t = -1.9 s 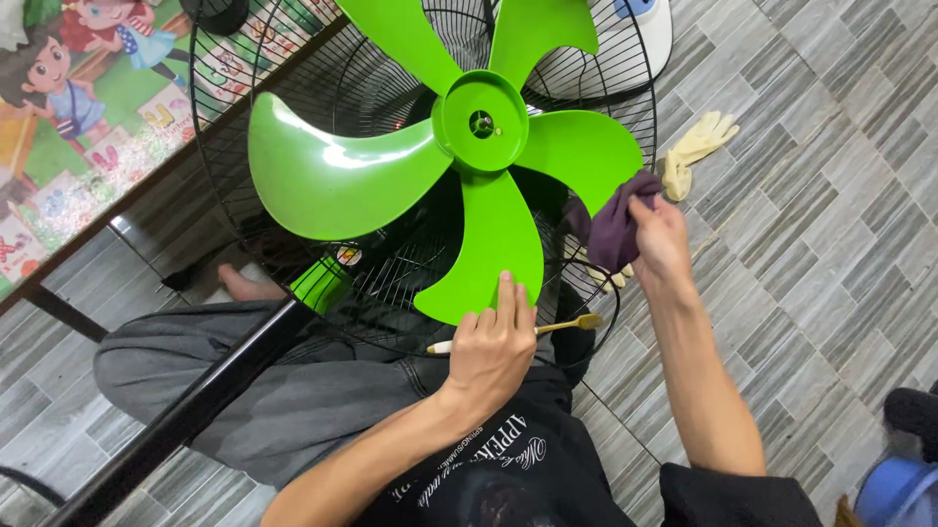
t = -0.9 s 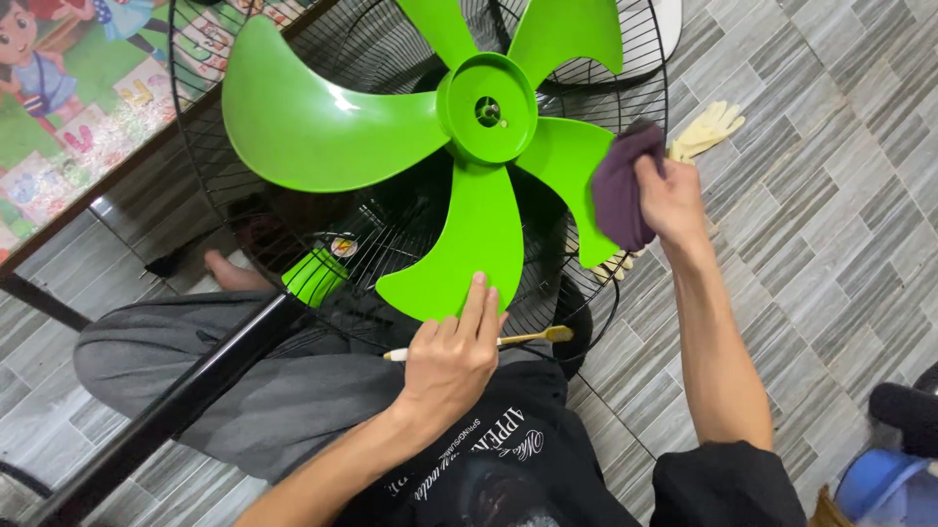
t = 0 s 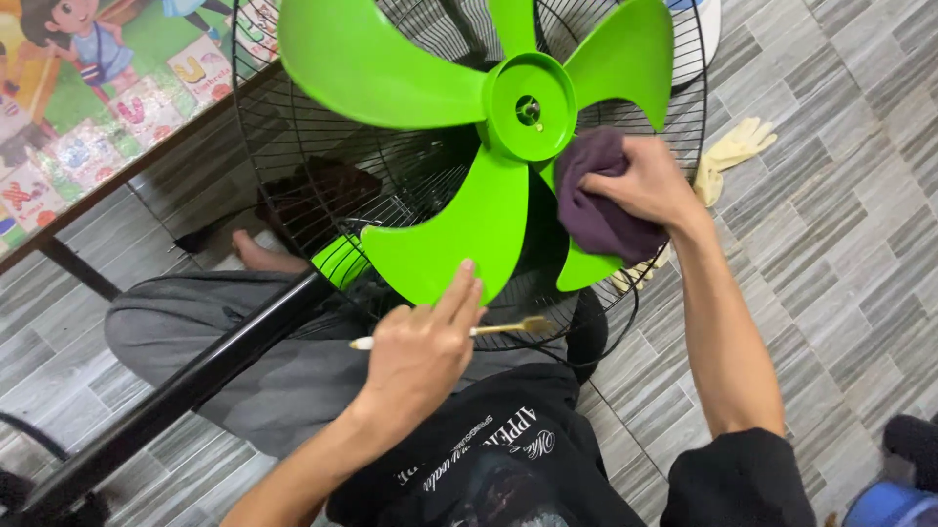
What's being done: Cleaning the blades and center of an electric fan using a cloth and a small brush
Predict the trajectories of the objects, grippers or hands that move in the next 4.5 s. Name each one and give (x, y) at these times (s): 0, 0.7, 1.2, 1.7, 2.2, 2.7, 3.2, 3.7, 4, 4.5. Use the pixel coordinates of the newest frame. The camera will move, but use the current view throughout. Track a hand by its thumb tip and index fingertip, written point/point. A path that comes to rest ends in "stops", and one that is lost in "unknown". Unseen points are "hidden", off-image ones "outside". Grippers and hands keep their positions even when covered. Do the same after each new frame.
purple cloth: (598, 202) (570, 255) (551, 230) (543, 224) (546, 226) (551, 186) (608, 225) (619, 217) (626, 204) (661, 114)
small yellow brush with white handle: (472, 332) (383, 289) (385, 289) (388, 286) (392, 284) (393, 290) (470, 332) (580, 315) (576, 315) (518, 320)
electric fan with green blades: (528, 110) (525, 108) (520, 108) (513, 103) (510, 110) (503, 96) (528, 107) (517, 101) (510, 104) (533, 98)
left hand: (475, 305)/(472, 282) (390, 266)/(401, 235) (390, 267)/(403, 234) (389, 265)/(398, 233) (392, 264)/(400, 236) (390, 275)/(404, 244) (454, 305)/(458, 279) (559, 282)/(564, 266) (557, 284)/(562, 265) (509, 298)/(503, 274)
right hand: (581, 186)/(587, 173) (541, 249)/(564, 222) (546, 226)/(560, 199) (526, 210)/(564, 180) (529, 268)/(560, 189) (518, 220)/(577, 160) (637, 218)/(636, 197) (647, 208)/(640, 207) (660, 174)/(648, 173) (704, 90)/(693, 95)

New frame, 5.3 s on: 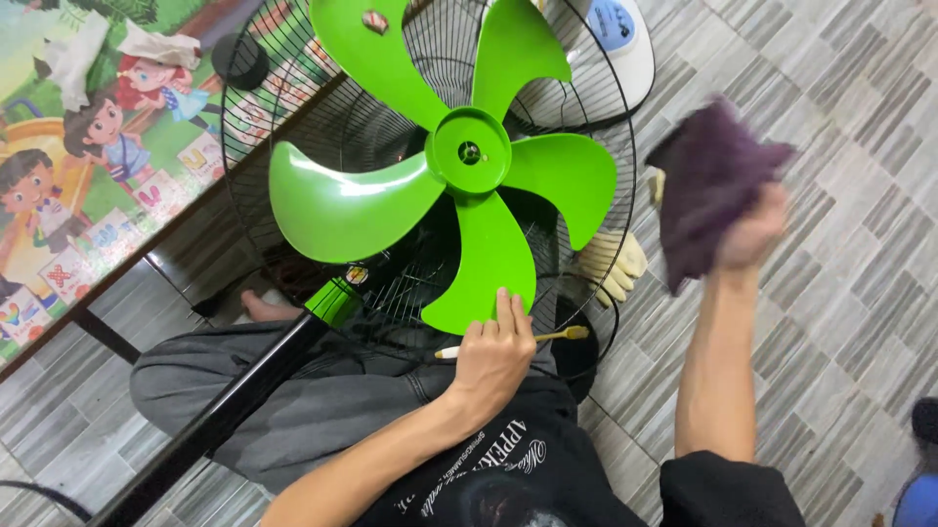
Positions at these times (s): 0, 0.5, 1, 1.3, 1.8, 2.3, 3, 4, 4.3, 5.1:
purple cloth: (711, 183) (599, 201) (559, 258) (521, 237) (550, 289) (521, 240) (541, 294) (557, 293) (562, 281) (564, 270)
small yellow brush with white handle: (531, 340) (515, 346) (372, 276) (354, 261) (376, 269) (385, 284) (370, 271) (375, 280) (406, 304) (417, 310)
left hand: (522, 311)/(516, 294) (496, 321)/(495, 302) (376, 259)/(371, 232) (362, 239)/(355, 220) (385, 243)/(372, 227) (387, 253)/(368, 241) (369, 251)/(351, 235) (369, 256)/(351, 241) (403, 272)/(381, 262) (413, 279)/(393, 271)
right hand: (755, 184)/(741, 152) (579, 185)/(598, 190) (540, 240)/(538, 239) (500, 221)/(513, 237) (511, 322)/(533, 314) (498, 209)/(505, 208) (522, 321)/(525, 302) (530, 317)/(535, 311) (533, 275)/(550, 284) (557, 246)/(565, 262)

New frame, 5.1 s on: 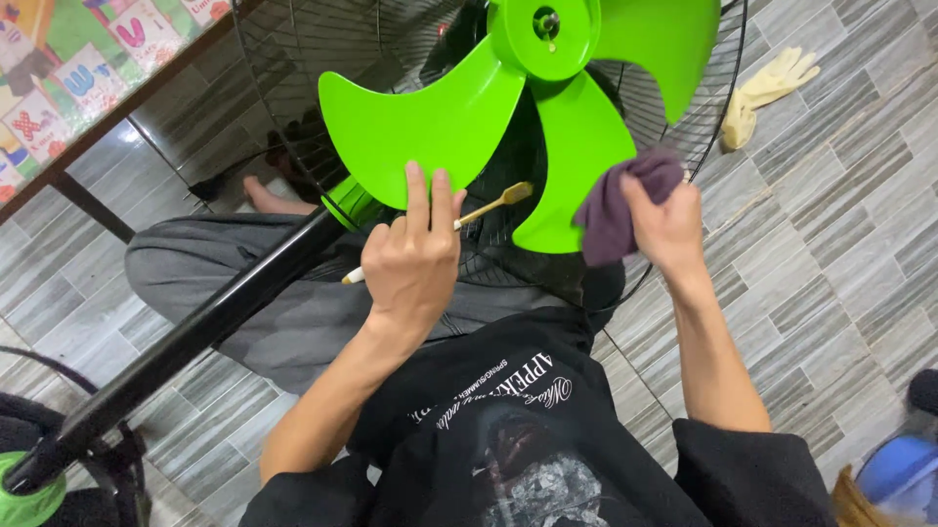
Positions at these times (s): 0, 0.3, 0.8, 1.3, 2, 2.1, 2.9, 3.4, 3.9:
purple cloth: (619, 205) (623, 217) (625, 233) (593, 158) (656, 209) (598, 210) (501, 223) (439, 220) (590, 179)
small yellow brush with white handle: (457, 224) (468, 232) (464, 235) (452, 210) (383, 77) (385, 60) (385, 25) (382, 30) (370, 34)
electric fan with green blades: (547, 25) (543, 26) (543, 32) (554, 21) (563, 22) (562, 25) (536, 32) (526, 32) (547, 37)
left hand: (458, 187)/(436, 174) (463, 195)/(442, 181) (463, 193)/(443, 179) (446, 182)/(425, 163) (381, 75)/(377, 33) (383, 63)/(378, 28) (376, 2)/(369, 11) (374, 8)/(369, 12) (367, 13)/(357, 8)
right hand: (616, 177)/(621, 197) (596, 226)/(621, 207) (603, 232)/(625, 217) (580, 112)/(594, 123) (616, 238)/(626, 207) (568, 251)/(580, 218) (490, 235)/(485, 226) (449, 223)/(443, 214) (622, 155)/(613, 130)

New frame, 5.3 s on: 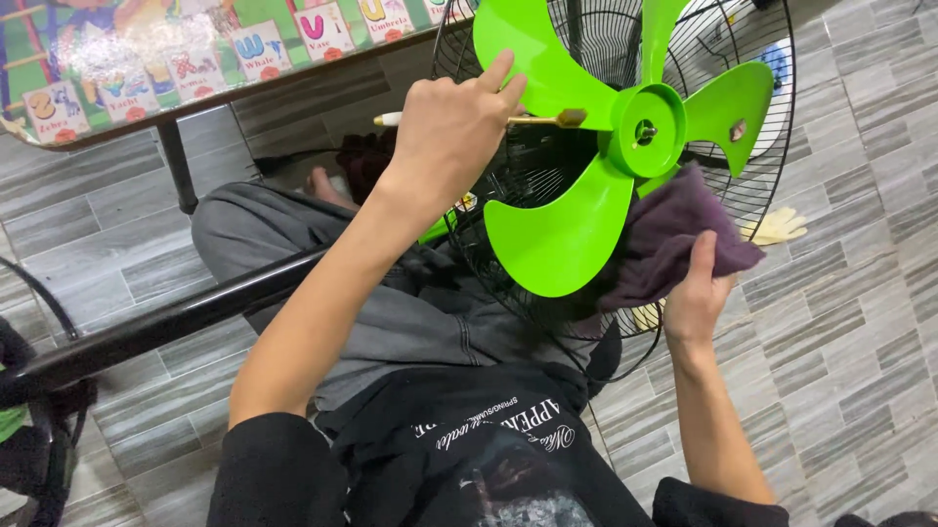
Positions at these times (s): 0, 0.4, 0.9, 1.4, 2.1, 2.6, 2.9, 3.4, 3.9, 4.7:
purple cloth: (667, 242) (635, 198) (604, 276) (631, 279) (600, 249) (591, 286) (594, 284) (580, 297) (592, 251) (650, 326)
small yellow brush with white handle: (504, 120) (502, 113) (504, 115) (508, 109) (502, 123) (505, 131) (507, 133) (509, 142) (505, 151) (536, 244)
electric fan with green blades: (646, 132) (655, 132) (661, 148) (668, 142) (653, 134) (656, 127) (653, 129) (648, 135) (641, 127) (649, 131)
left hand: (503, 103)/(498, 83) (507, 102)/(515, 72) (511, 96)/(522, 69) (511, 99)/(526, 70) (505, 108)/(516, 74) (507, 117)/(512, 87) (512, 119)/(510, 92) (515, 123)/(503, 103) (512, 128)/(498, 102) (539, 214)/(525, 198)
right hand: (696, 232)/(677, 221) (605, 216)/(628, 191) (636, 229)/(601, 206) (691, 261)/(645, 221) (586, 238)/(577, 244) (589, 269)/(573, 280) (592, 286)/(576, 276) (575, 301)/(582, 266) (557, 269)/(623, 212) (663, 310)/(658, 312)

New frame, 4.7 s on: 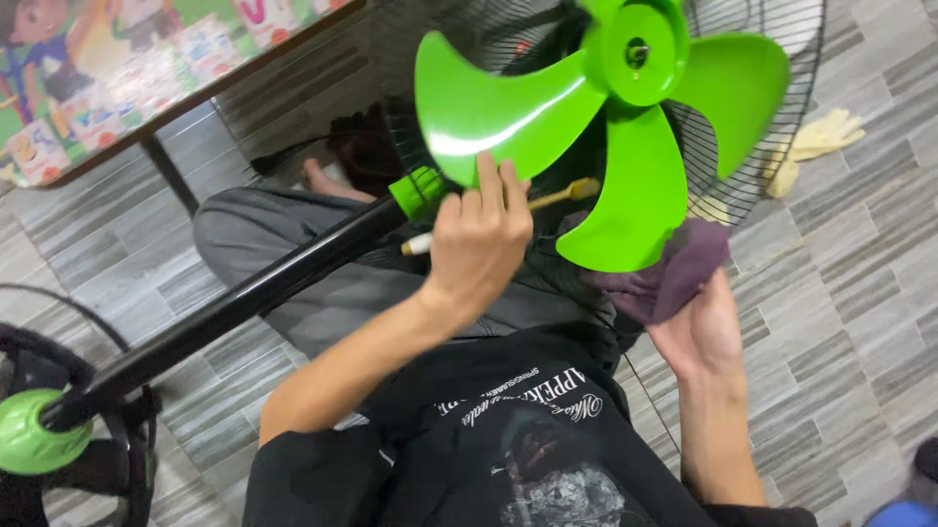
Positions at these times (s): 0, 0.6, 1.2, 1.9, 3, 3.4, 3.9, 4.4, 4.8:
purple cloth: (671, 275) (642, 240) (701, 234) (633, 207) (670, 117) (587, 224) (654, 191) (612, 256) (671, 250)
small yellow brush with white handle: (525, 208) (591, 275) (528, 240) (472, 137) (476, 91) (472, 96) (474, 93) (464, 83) (458, 90)
left hand: (522, 175)/(506, 159) (584, 240)/(571, 242) (532, 213)/(522, 194) (467, 112)/(473, 85) (456, 70)/(474, 36) (455, 73)/(468, 46) (459, 76)/(477, 42) (463, 62)/(471, 36) (455, 71)/(465, 45)
right hand: (685, 256)/(680, 258) (675, 228)/(663, 227) (717, 218)/(712, 206) (615, 218)/(619, 235) (661, 173)/(654, 128) (568, 290)/(556, 239) (666, 157)/(635, 145) (640, 226)/(608, 219) (643, 230)/(603, 207)

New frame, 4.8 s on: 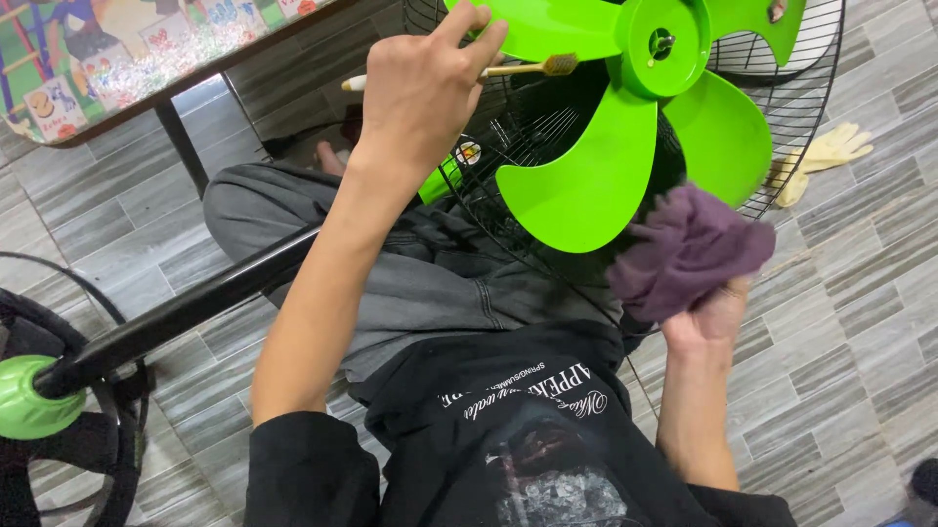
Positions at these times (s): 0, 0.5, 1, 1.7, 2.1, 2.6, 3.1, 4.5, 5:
purple cloth: (686, 252) (614, 261) (627, 258) (641, 242) (648, 266) (652, 262) (651, 186) (627, 252) (631, 184)
small yellow brush with white handle: (481, 72) (497, 133) (499, 131) (494, 150) (497, 151) (505, 157) (512, 166) (517, 517) hidden
electric fan with green blades: (663, 44) (659, 47) (673, 42) (666, 39) (669, 43) (676, 50) (677, 26) (679, 98) outside
left hand: (480, 52)/(493, 25) (483, 100)/(484, 84) (493, 104)/(502, 79) (508, 119)/(507, 101) (498, 119)/(505, 95) (512, 122)/(513, 103) (518, 133)/(514, 114) (584, 468)/outside unknown
right hand: (658, 230)/(618, 204) (613, 260)/(612, 234) (633, 256)/(624, 237) (622, 240)/(644, 240) (653, 265)/(653, 246) (664, 264)/(667, 246) (645, 179)/(693, 151) (663, 223)/(641, 213) (672, 165)/(648, 143)

